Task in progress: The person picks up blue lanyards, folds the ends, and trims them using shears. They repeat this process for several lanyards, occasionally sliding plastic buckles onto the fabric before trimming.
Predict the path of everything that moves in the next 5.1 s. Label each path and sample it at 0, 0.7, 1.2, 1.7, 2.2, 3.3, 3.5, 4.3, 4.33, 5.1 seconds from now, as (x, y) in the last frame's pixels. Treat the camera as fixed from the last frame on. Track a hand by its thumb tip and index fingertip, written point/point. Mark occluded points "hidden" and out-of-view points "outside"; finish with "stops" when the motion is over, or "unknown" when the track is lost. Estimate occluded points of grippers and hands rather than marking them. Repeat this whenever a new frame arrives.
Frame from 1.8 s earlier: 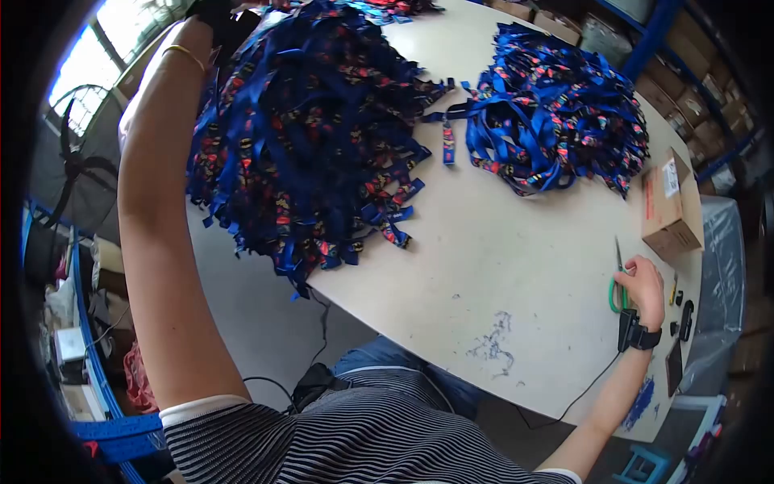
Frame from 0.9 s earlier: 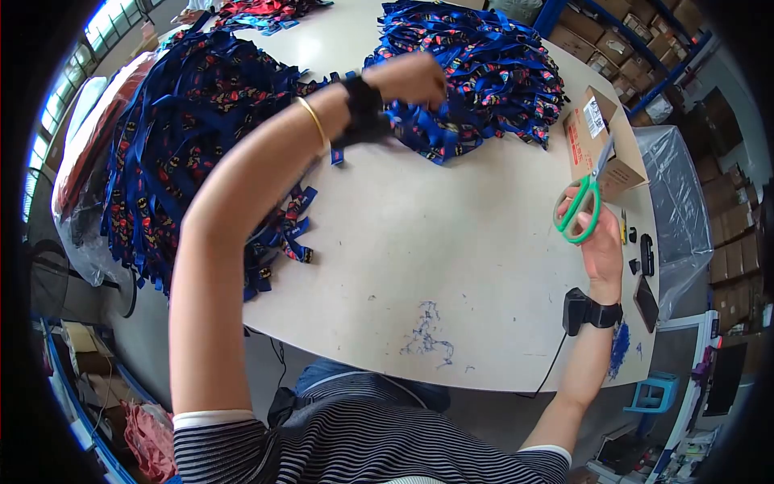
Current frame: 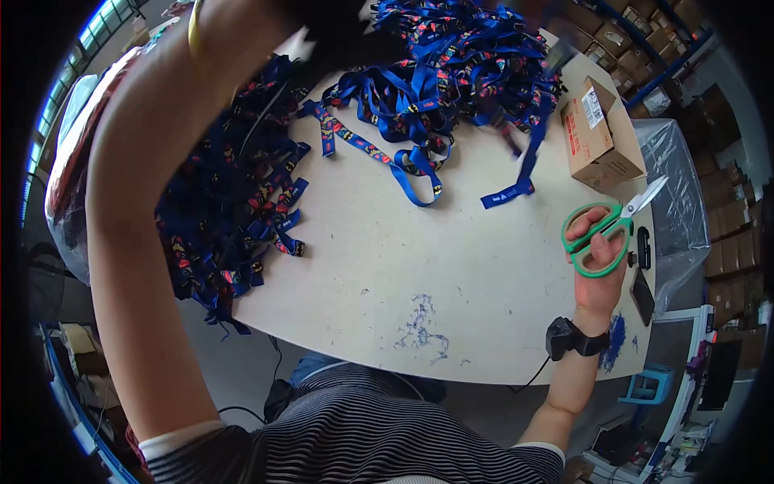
green-handled scissors: hidden (542, 245) (495, 239) (474, 222) (532, 184) (447, 276) (448, 277) (439, 277) stops
blue patterned lanyard: hidden (419, 258) (440, 265) (429, 259) (423, 240) (405, 218) (401, 214) (420, 244) (421, 245) (425, 251)
black plastic buckle: hidden hidden (426, 275) (414, 259) (395, 254) (388, 240) (387, 238) hidden hidden (406, 259)

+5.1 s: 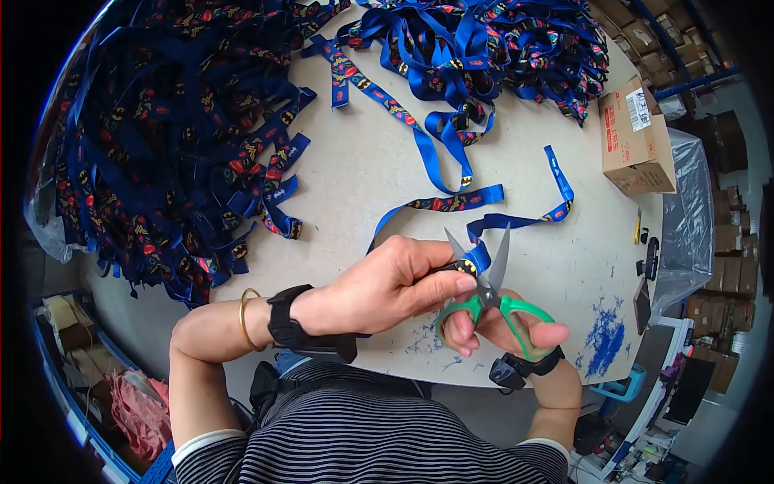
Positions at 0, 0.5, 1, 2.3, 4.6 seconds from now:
green-handled scissors: (489, 298) (497, 309) (492, 308) (610, 223) (575, 240)
blue patterned lanyard: (474, 260) (477, 276) (471, 286) (460, 220) (460, 225)
black plastic buckle: (447, 267) (448, 275) (445, 283) (424, 219) hidden
left hand: (465, 284)/(458, 301) (468, 297)/(446, 312) (464, 313)/(433, 317) (430, 234)/(427, 226) (368, 180)/(370, 169)
right hand: (575, 333)/(464, 337) (592, 334)/(472, 345) (591, 317)/(480, 341) (578, 232)/(591, 226) (553, 271)/(572, 251)

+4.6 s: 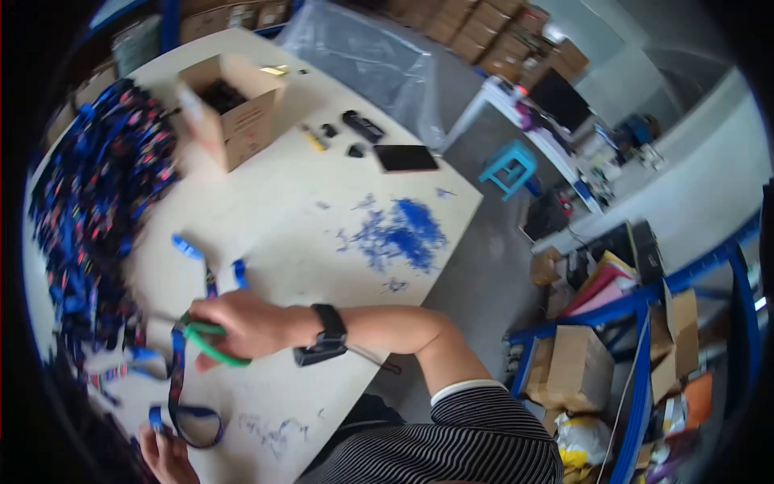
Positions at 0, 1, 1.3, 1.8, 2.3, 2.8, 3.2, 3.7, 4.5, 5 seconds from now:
green-handled scissors: (193, 329) (215, 435) (216, 440) (211, 450) (215, 447) (221, 442) (216, 441) (216, 434) (171, 404) (161, 259)
blue patterned lanyard: (175, 405) (189, 349) (214, 356) (222, 354) (230, 356) (232, 362) (232, 361) (228, 356) (242, 369) (213, 314)
black plastic buckle: hidden hidden hidden hidden hidden hidden hidden (188, 454) (199, 451) (136, 461)
left hand: (153, 428)/(148, 420) (168, 447)/(171, 436) (188, 450)/(193, 444) (193, 451)/(205, 451) (198, 457)/(207, 455) (205, 463)/(210, 460) (201, 458)/(209, 455) (195, 456)/(207, 458) (213, 458)/(213, 449) (124, 460)/(135, 453)
right hand: (207, 370)/(206, 331) (225, 445)/(254, 443) (223, 449)/(251, 448) (224, 469)/(234, 451) (222, 453)/(246, 458) (232, 426)/(254, 457) (232, 435)/(249, 454) (239, 406)/(249, 458) (199, 437)/(191, 419) (170, 299)/(167, 282)

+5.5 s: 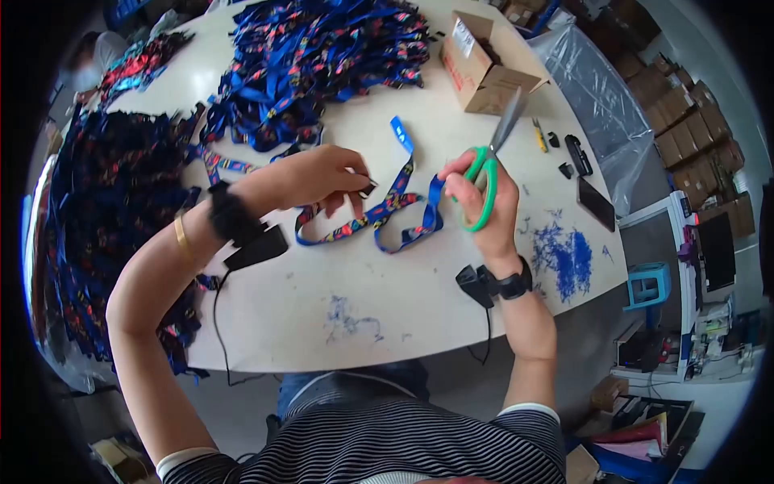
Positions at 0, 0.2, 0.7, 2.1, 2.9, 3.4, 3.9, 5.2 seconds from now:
green-handled scissors: (490, 161) (531, 163) (514, 162) (472, 166) (327, 196) (302, 240) (303, 244) (319, 268)
blue patterned lanyard: (375, 218) (361, 239) stops
blue patterned lanyard: hidden hidden hidden (218, 85) (296, 234) (242, 210) (237, 207) (263, 245)
black plastic buckle: hidden hidden hidden hidden (288, 238) (246, 229) (242, 228) (250, 253)
left hand: (366, 181)/(362, 193) (466, 83)/(461, 82) (413, 143)/(433, 149) (190, 24)/(206, 11) (283, 252)/(281, 224) (234, 212)/(257, 218) (230, 211)/(252, 214) (256, 255)/(270, 274)
right hand: (450, 178)/(458, 169) (489, 171)/(495, 165) (477, 172)/(480, 167) (445, 197)/(442, 184) (318, 242)/(314, 216) (319, 246)/(324, 279) (322, 238)/(327, 284) (408, 250)/(321, 308)

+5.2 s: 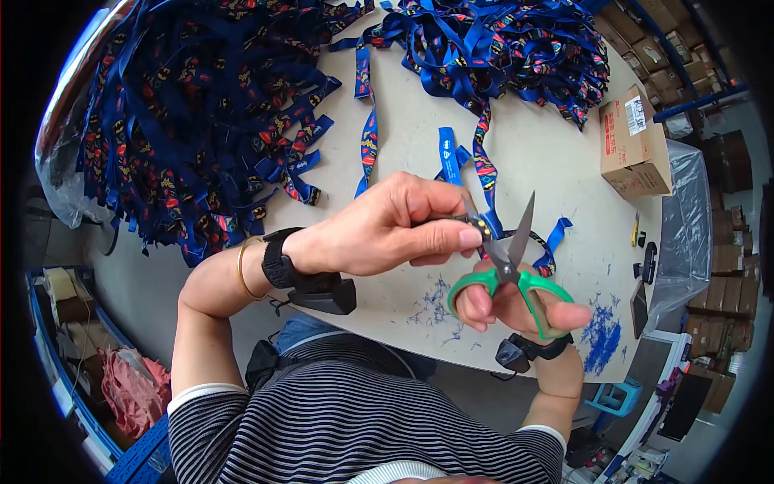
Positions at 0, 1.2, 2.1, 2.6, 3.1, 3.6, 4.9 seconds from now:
green-handled scissors: (509, 273) (528, 287) (539, 220) (547, 222) (569, 190) (505, 245) (486, 236)
blue patterned lanyard: (487, 225) (507, 221) (485, 247) (490, 245) (467, 203) (456, 132) (493, 174)
black plastic buckle: (457, 220) (477, 244) (469, 248) (467, 246) (455, 196) (410, 123) (440, 185)
left hand: (479, 234)/(463, 254) (506, 269)/(485, 280) (480, 272)/(480, 273) (473, 263)/(472, 264) (458, 213)/(462, 206) (411, 122)/(433, 114) (469, 202)/(447, 222)
right hand: (610, 312)/(480, 308) (628, 341)/(491, 332) (498, 263)/(504, 233) (517, 259)/(523, 232) (541, 205)/(555, 193) (553, 322)/(472, 267) (577, 306)/(442, 260)

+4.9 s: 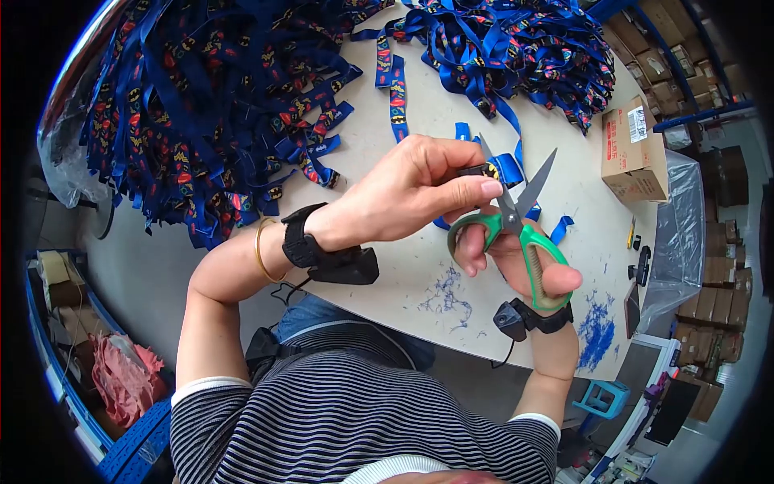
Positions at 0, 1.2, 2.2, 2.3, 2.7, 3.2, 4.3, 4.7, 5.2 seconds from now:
green-handled scissors: (512, 221) (634, 226) (651, 279) (644, 274) (640, 276) (627, 270) (649, 186) (605, 183) (644, 191)
blue patterned lanyard: (504, 169) (508, 211) (485, 213) (485, 213) (485, 213) (485, 213) (608, 186) (490, 207) (490, 207)
black plastic buckle: (473, 172) (490, 210) hidden hidden hidden hidden hidden hidden hidden
left hand: (501, 188)/(476, 207) (510, 232)/(494, 238) (561, 125)/(553, 134) (609, 143)/(599, 148) (663, 128)/(660, 138) (519, 175)/(530, 177) (577, 117)/(556, 109) (460, 102)/(483, 104) (579, 59)/(577, 59)
right hand: (593, 285)/(465, 244) (593, 256)/(587, 222) (625, 279)/(623, 270) (620, 275)/(615, 268) (615, 278)/(614, 270) (599, 275)/(604, 264) (627, 187)/(624, 179) (579, 196)/(588, 188) (617, 196)/(621, 190)

